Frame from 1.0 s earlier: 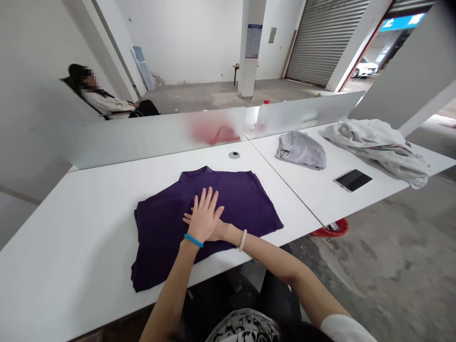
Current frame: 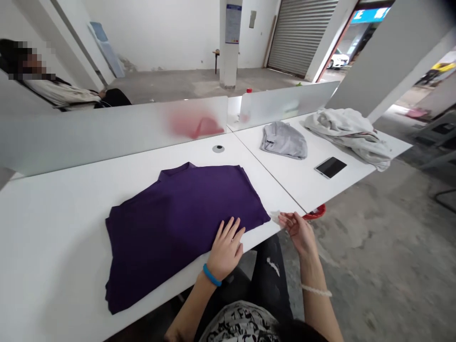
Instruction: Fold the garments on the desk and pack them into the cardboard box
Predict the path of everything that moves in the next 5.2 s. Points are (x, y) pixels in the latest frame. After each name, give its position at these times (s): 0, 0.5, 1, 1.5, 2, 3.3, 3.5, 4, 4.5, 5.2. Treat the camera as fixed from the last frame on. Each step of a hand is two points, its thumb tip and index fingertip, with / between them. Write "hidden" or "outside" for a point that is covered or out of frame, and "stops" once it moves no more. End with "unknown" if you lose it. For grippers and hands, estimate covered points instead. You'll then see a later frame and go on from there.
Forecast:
purple shirt: (184, 224) (188, 222) (192, 220) (189, 218) (189, 219) (148, 239) (148, 235) (148, 235) (148, 235) (161, 241)
left hand: (242, 243)/(246, 228) (236, 220)/(238, 217) (200, 196)/(191, 187) (200, 198)/(192, 190) (202, 196)/(190, 189) (130, 214)/(111, 199) (180, 197)/(178, 184) (181, 190)/(175, 181) (179, 194)/(176, 185) (138, 215)/(118, 213)
right hand: (293, 211)/(287, 216) (257, 220)/(250, 215) (260, 208)/(256, 200) (261, 205)/(255, 200) (261, 206)/(256, 199) (168, 264)/(162, 243) (175, 262)/(170, 242) (178, 266)/(175, 248) (182, 285)/(182, 256) (196, 252)/(200, 251)

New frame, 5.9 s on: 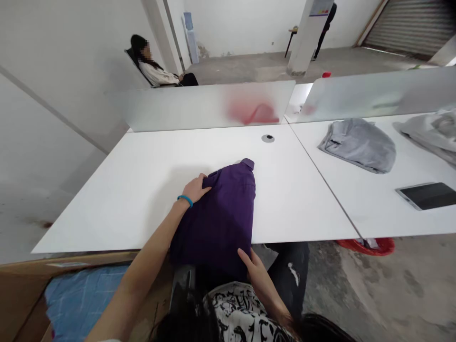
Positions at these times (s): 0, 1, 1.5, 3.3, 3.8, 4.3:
purple shirt: (217, 219) (73, 255) outside hidden hidden hidden
light grey button-up shirt: (358, 144) hidden hidden (365, 139) (365, 140) (291, 184)
left hand: (212, 186)/(206, 178) outside (43, 336)/outside unknown
right hand: (240, 249)/(235, 240) (146, 251)/(142, 232) (106, 298)/(102, 290) (346, 158)/(340, 150) (345, 155)/(340, 155) (283, 224)/(279, 224)

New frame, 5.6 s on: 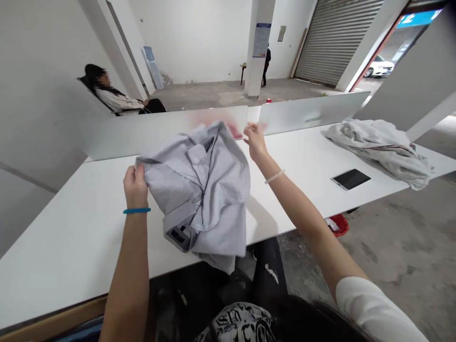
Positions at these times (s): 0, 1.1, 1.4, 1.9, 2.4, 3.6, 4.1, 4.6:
light grey button-up shirt: (203, 190) (223, 211) (226, 210) (221, 210) (209, 215) (219, 211) (209, 222) (209, 215)
left hand: (143, 166)/(144, 172) (191, 198)/(190, 191) (202, 196)/(202, 189) (201, 250)/(203, 235) (176, 206)/(179, 202) (218, 203)/(200, 183) unknown

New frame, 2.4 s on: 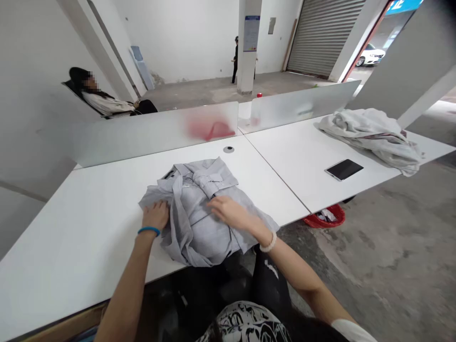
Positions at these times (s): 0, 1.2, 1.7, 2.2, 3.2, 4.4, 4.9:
light grey button-up shirt: (203, 214) (209, 210) (203, 221) (203, 214) (212, 210) stops
left hand: (169, 207)/(173, 202) (209, 201)/(190, 182) unknown
right hand: (212, 209)/(205, 207) (197, 184)/(194, 184) (198, 213)/(191, 204) unknown

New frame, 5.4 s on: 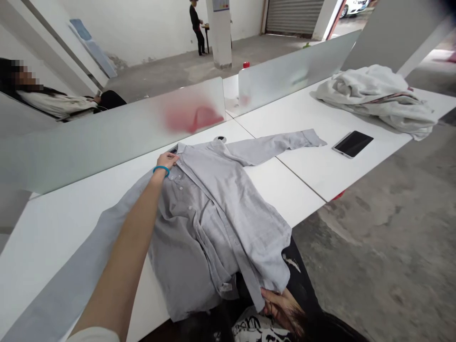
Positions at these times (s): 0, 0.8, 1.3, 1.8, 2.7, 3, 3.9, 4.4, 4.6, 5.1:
light grey button-up shirt: (214, 223) (208, 219) (207, 219) (205, 219) (209, 221) stops
left hand: (181, 157)/(177, 158) (174, 174)/(177, 170) (172, 168)/(173, 167) (163, 157)/(163, 156) (171, 162)/(171, 160) (180, 160)/(176, 159) (176, 141)/(176, 143) (174, 167)/(173, 164) (148, 222)/(150, 223) (191, 318)/(192, 305)
right hand: (260, 289)/(259, 291) (253, 280)/(249, 281) (228, 300)/(226, 274) (233, 306)/(229, 306) (250, 293)/(242, 288) (252, 268)/(247, 262) (274, 285)/(268, 276) (262, 304)/(261, 295) (286, 246)/(286, 254) (293, 240)/(289, 240)

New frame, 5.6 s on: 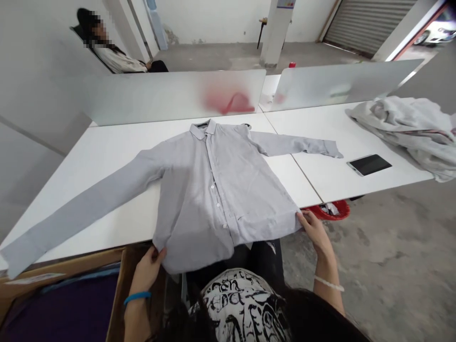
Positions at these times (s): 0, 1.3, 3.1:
left hand: (164, 249)/(163, 252) (222, 177)/(221, 181) (215, 158)/(220, 155)
right hand: (297, 214)/(298, 215) (254, 237)/(250, 235) (241, 241)/(244, 231)

